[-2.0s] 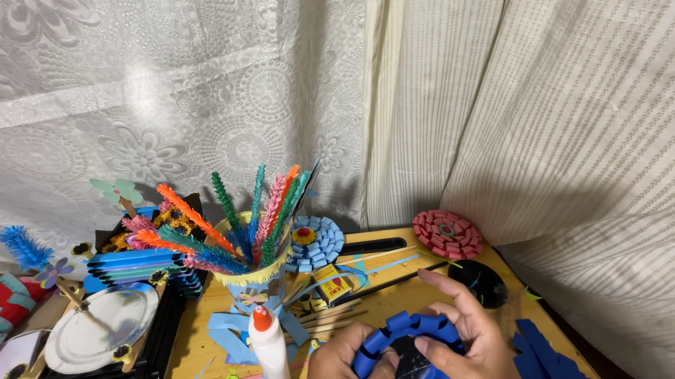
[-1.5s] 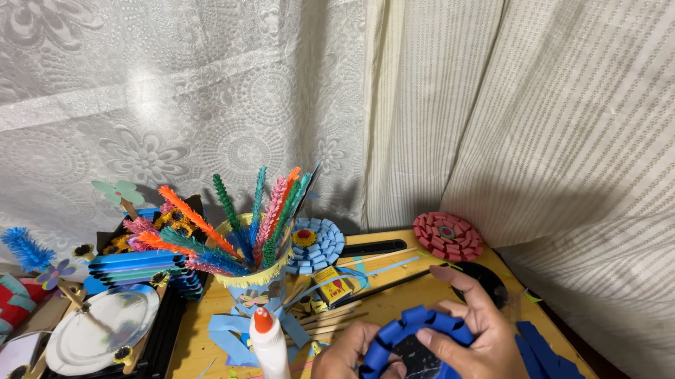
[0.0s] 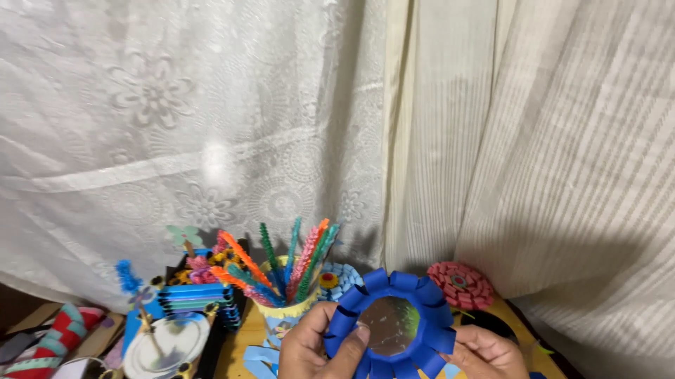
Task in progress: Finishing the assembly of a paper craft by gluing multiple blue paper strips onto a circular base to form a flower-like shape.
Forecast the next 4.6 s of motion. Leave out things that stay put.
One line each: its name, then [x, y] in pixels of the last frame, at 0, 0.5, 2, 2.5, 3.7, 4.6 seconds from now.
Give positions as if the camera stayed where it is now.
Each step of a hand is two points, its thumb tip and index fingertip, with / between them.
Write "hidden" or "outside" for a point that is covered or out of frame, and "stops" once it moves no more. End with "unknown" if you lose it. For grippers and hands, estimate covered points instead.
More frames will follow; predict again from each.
dark blue paper flower with round mirror center: [389, 325] [395, 328] [275, 281] [282, 290] [291, 338] [311, 332]
left hand: [367, 328]/[361, 329] [371, 328]/[362, 335] [256, 331]/[270, 303] [318, 368]/[272, 283] [270, 332]/[225, 276] [218, 310]/[253, 281]
right hand: [446, 347]/[441, 335] [447, 305]/[433, 287] [301, 283]/[330, 222] [305, 291]/[332, 225] [322, 283]/[304, 249] [316, 321]/[303, 248]

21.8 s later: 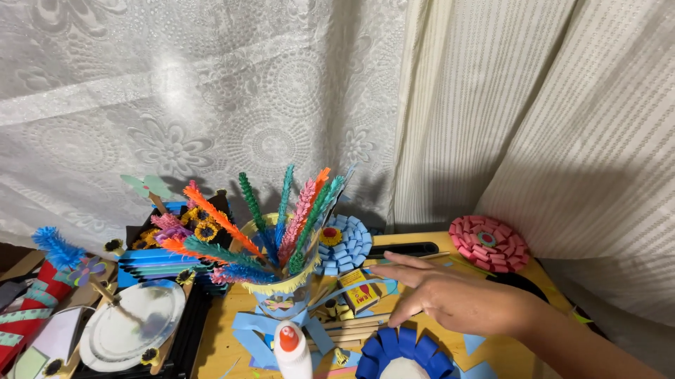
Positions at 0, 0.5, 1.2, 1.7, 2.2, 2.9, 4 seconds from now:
dark blue paper flower with round mirror center: [404, 367] [404, 367] [408, 377] [412, 376] outside outside [436, 322]
right hand: [449, 297]/[393, 328] [439, 320]/[435, 317] [412, 334]/[423, 346] [427, 369]/[417, 285] outside/[433, 307] outside/[417, 351] [455, 326]/[466, 267]

